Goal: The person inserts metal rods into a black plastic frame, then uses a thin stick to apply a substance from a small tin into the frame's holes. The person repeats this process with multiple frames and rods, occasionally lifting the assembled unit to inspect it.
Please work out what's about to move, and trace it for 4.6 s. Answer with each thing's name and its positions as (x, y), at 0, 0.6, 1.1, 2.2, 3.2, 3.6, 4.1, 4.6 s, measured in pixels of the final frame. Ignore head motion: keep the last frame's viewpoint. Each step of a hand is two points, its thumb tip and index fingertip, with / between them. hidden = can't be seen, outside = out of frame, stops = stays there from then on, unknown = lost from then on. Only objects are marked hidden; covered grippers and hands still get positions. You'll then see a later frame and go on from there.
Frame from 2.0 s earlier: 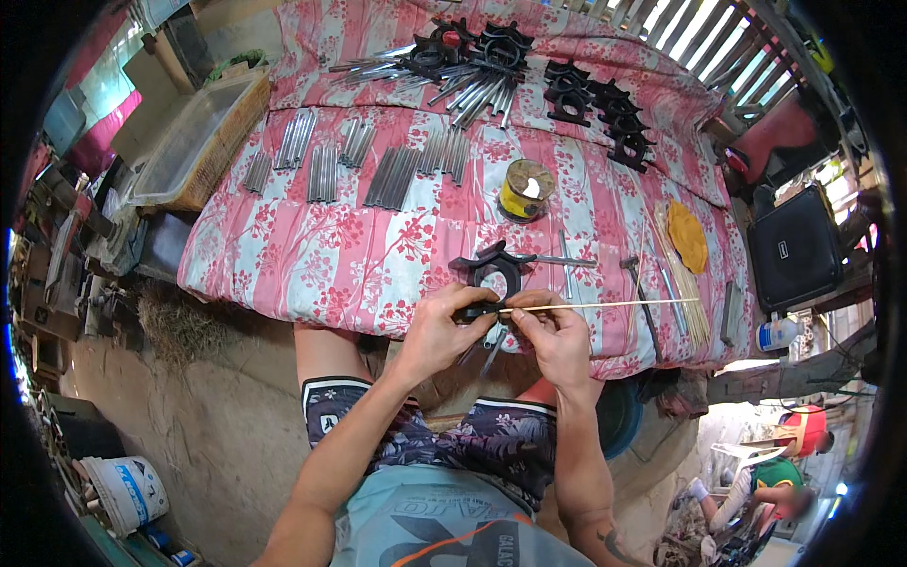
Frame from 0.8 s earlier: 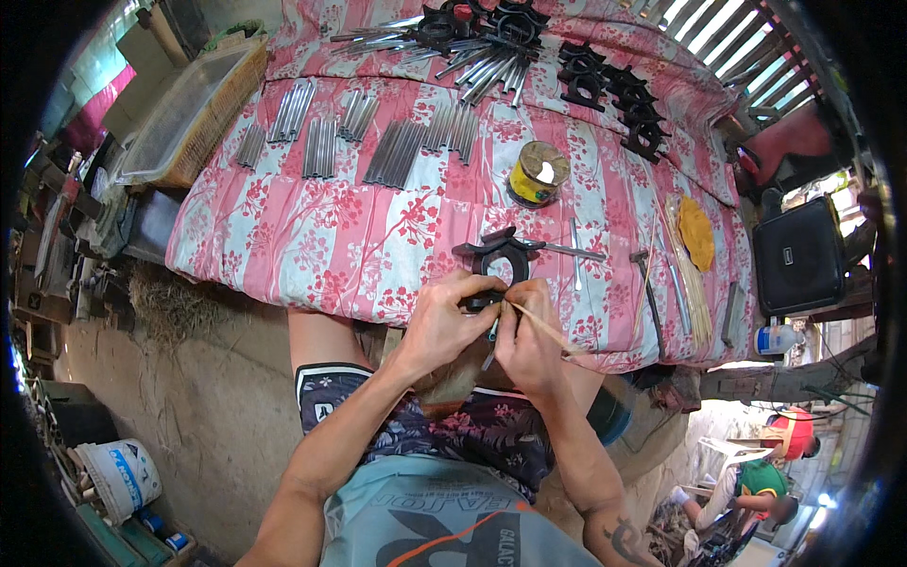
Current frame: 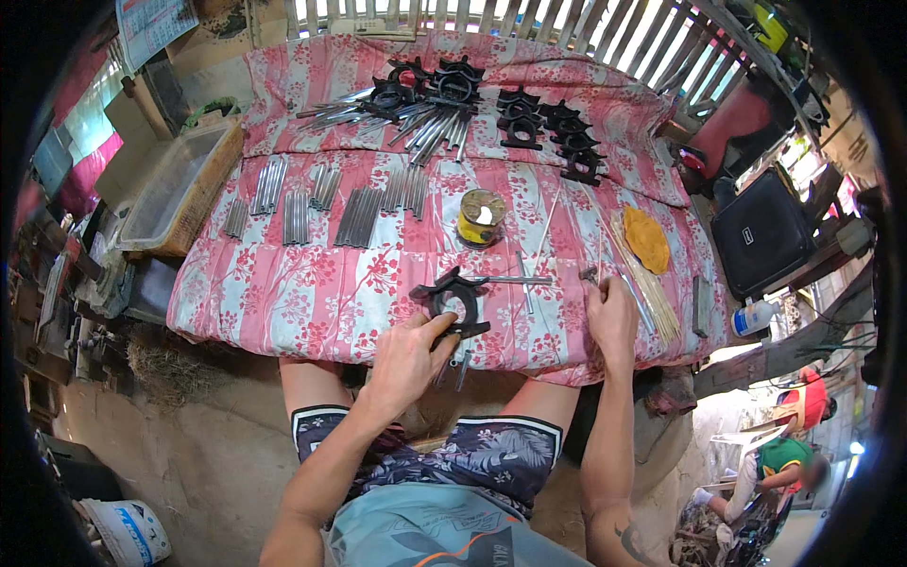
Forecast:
black pagoda-shaped wind chime frame with hanging tubes: (453, 303) (450, 311) (462, 319) (462, 319) (462, 319) (457, 317) (436, 314) (436, 312)
small hammer: (598, 289) (607, 302) (501, 369) (491, 372) (598, 318) (622, 315) (627, 321) (627, 321)
short silver metal tube: (526, 283) (526, 283) (526, 283) (526, 283) (526, 283) (526, 283) (522, 274) (552, 244)
left hand: (452, 339)/(450, 318) (445, 347)/(442, 328) (455, 356)/(454, 337) (454, 356)/(452, 336) (455, 354)/(455, 334) (448, 354)/(446, 330) (431, 342)/(425, 318) (430, 336)/(429, 312)
right hand: (591, 286)/(601, 292) (619, 318)/(625, 315) (529, 399)/(519, 375) (510, 405)/(503, 379) (604, 348)/(609, 332) (586, 306)/(589, 299) (524, 282)/(535, 278) (540, 249)/(533, 244)

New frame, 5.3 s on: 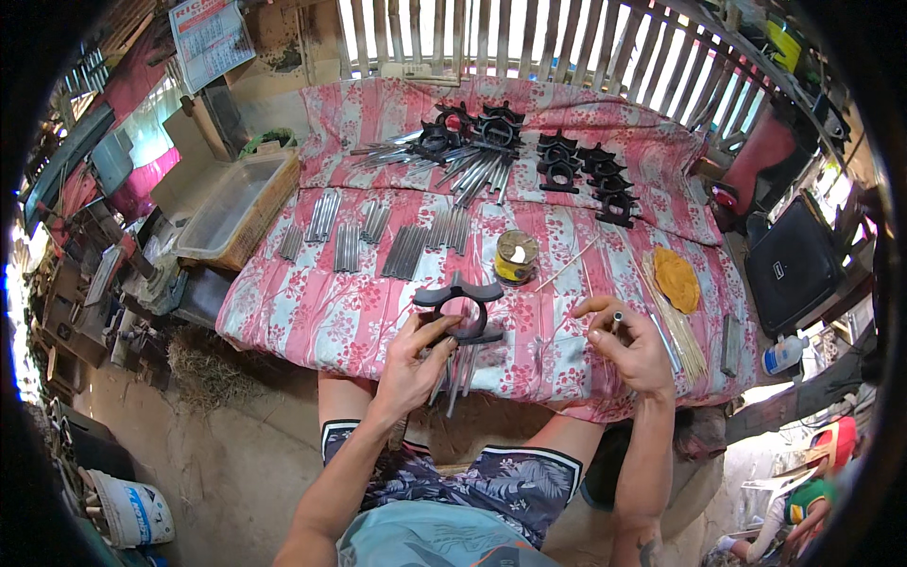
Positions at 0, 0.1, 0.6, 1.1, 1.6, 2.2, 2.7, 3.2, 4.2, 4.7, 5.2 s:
black pagoda-shaped wind chime frame with hanging tubes: (461, 310) (464, 295) (480, 203) (553, 38) outside outside outside outside outside outside outside
short silver metal tube: (616, 323) (624, 325) (647, 367) (835, 204) (727, 55) (839, 216) (821, 115) (751, 45) (747, 21) (760, 15) (751, 15)
left hand: (449, 348)/(455, 321) (451, 331)/(455, 304) (460, 253)/(471, 216) (513, 97)/(536, 44) (557, 8)/outside outside outside outside outside outside outside
right hand: (589, 338)/(592, 338) (593, 336)/(591, 342) (595, 337)/(602, 330) (722, 144)/(731, 133) (628, 30)/(640, 10) (740, 127)/(755, 119) (717, 59)/(724, 42) (648, 5)/outside outside outside outside

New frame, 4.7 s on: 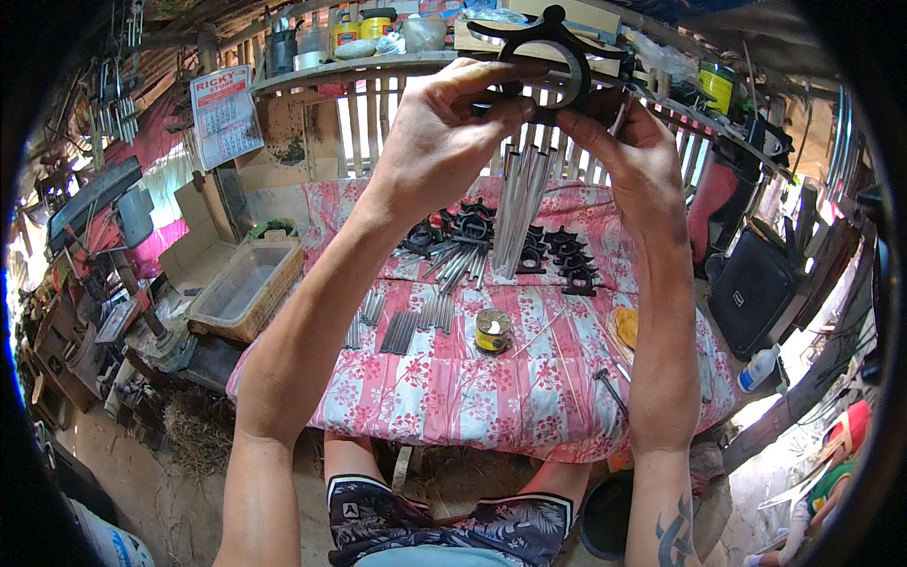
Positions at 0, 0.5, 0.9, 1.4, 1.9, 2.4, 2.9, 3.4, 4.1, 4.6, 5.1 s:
black pagoda-shaped wind chime frame with hanging tubes: (546, 72) (545, 72) (544, 71) (545, 74) (546, 77) (539, 121) (469, 405) stops
thin bamboo stick: (567, 376) (567, 376) (567, 376) (567, 376) (567, 376) (567, 376) (567, 376) (561, 362) (534, 373) (536, 390) (542, 348)
short silver metal tube: (621, 116) (617, 117) (616, 115) (615, 117) (617, 113) (626, 162) (529, 380) (511, 374) stops
left hand: (527, 111)/(535, 74) (522, 112)/(531, 74) (523, 111)/(535, 71) (513, 107)/(533, 75) (536, 133)/(549, 86) (523, 197)/(537, 154) (477, 435)/(473, 417) (475, 423)/(469, 408) stops
right hand: (562, 120)/(563, 98) (559, 123)/(562, 98) (557, 125)/(560, 99) (560, 128)/(563, 102) (564, 131)/(561, 102) (554, 191)/(561, 158) (516, 377)/(513, 384) (558, 388)/(560, 380) (498, 415)/(496, 406) (496, 413)/(496, 405) (515, 402)/(513, 394)

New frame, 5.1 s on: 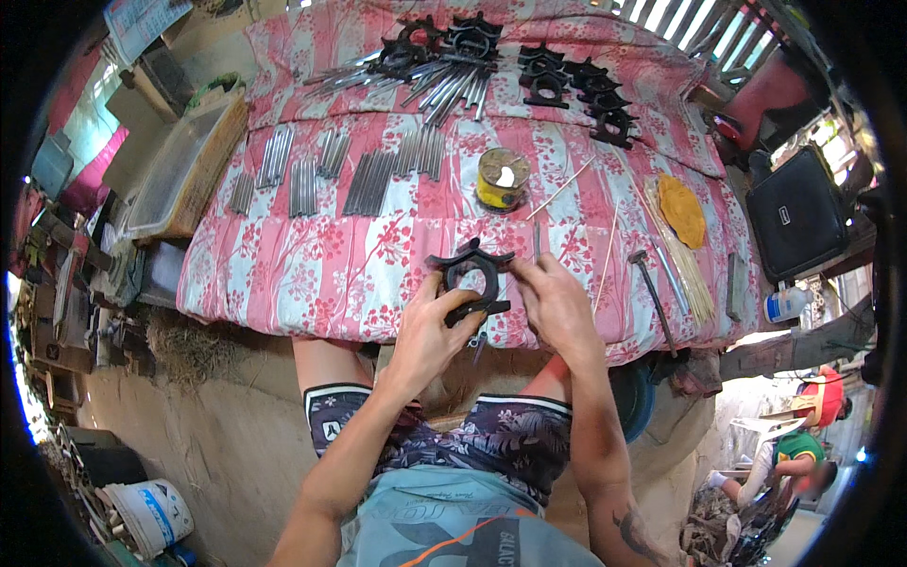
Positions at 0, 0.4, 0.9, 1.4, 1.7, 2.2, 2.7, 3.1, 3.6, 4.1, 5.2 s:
black pagoda-shaped wind chime frame with hanging tubes: (471, 279) (470, 281) (474, 281) (476, 279) (476, 280) (476, 278) (475, 277) (476, 278) (474, 280) (463, 284) (482, 294)
thin bamboo stick: (561, 189) (561, 189) (602, 172) (575, 114) (565, 112) (585, 233) (569, 260) (569, 281) (506, 302) (554, 209) (554, 209)
small hammer: (653, 295) (653, 295) (653, 295) (653, 295) (653, 295) (653, 295) (653, 295) (653, 295) (653, 295) (651, 280) (580, 343)
left hand: (476, 318)/(470, 296) (476, 318)/(470, 296) (483, 321)/(475, 297) (482, 317)/(476, 294) (483, 319)/(478, 296) (484, 318)/(478, 295) (481, 316)/(476, 293) (479, 318)/(475, 295) (480, 321)/(478, 297) (472, 321)/(466, 299) (486, 332)/(486, 313)
right hand: (529, 284)/(527, 271) (552, 244)/(557, 241) (579, 222)/(582, 220) (527, 159)/(527, 157) (523, 162)/(524, 161) (532, 266)/(529, 254) (504, 301)/(508, 292) (497, 311)/(500, 302) (494, 311)/(500, 300) (637, 283)/(649, 272) (593, 364)/(595, 345)

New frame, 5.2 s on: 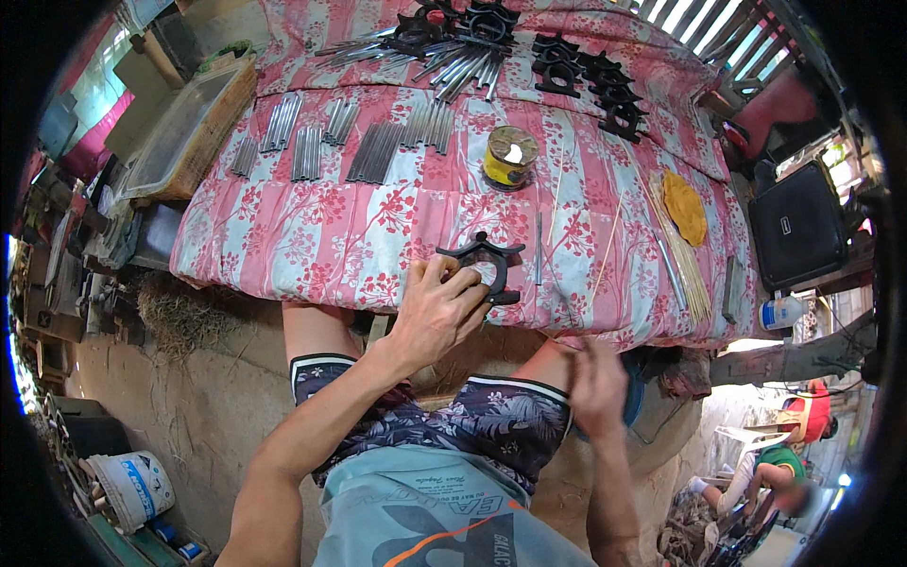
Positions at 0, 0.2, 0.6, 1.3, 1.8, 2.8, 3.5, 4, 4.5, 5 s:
black pagoda-shaped wind chime frame with hanging tubes: (482, 269) (482, 270) (482, 270) (482, 268) (471, 268) (485, 115) outside outside hidden hidden
small hammer: (578, 326) (537, 336) (519, 330) (624, 297) (668, 297) stops
left hand: (483, 309)/(484, 289) (484, 309)/(483, 290) (482, 308)/(483, 288) (481, 307)/(483, 287) (456, 287)/(438, 258) (428, 154)/(472, 119) outside unknown
right hand: (589, 350)/(592, 331) (541, 369)/(542, 339) (533, 370)/(530, 337) (621, 331)/(628, 310) (580, 276)/(583, 266) (680, 308)/(676, 302) (670, 212)/(663, 211) (774, 141)/(762, 135) unknown

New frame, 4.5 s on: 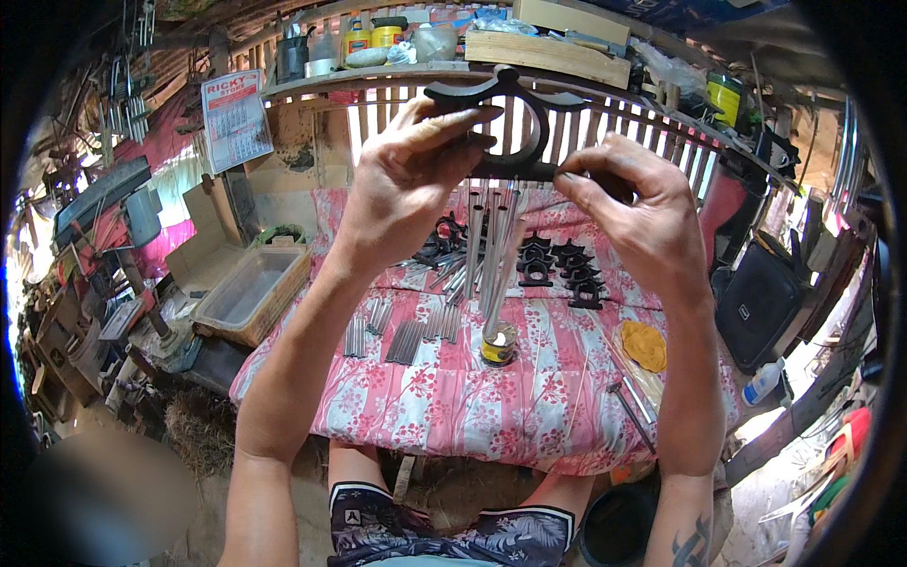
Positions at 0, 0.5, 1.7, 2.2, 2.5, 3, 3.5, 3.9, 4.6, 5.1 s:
black pagoda-shaped wind chime frame with hanging tubes: (506, 128) (527, 96) (545, 86) (542, 79) (544, 74) (537, 77) (532, 76) (532, 77) (520, 91) (504, 258)
left hand: (475, 156)/(495, 112) (492, 122)/(517, 81) (509, 109)/(537, 68) (507, 101)/(531, 60) (510, 95)/(535, 55) (517, 118)/(539, 95) (527, 113)/(536, 94) (521, 111)/(537, 91) (546, 168)/(538, 120) (497, 334)/(500, 303)
right hand: (566, 183)/(566, 177) (565, 150)/(563, 134) (580, 138)/(579, 119) (580, 132)/(575, 115) (582, 127)/(576, 110) (582, 128)/(572, 107) (573, 131)/(565, 109) (570, 127)/(560, 106) (569, 144)/(552, 126) (555, 326)/(553, 309)

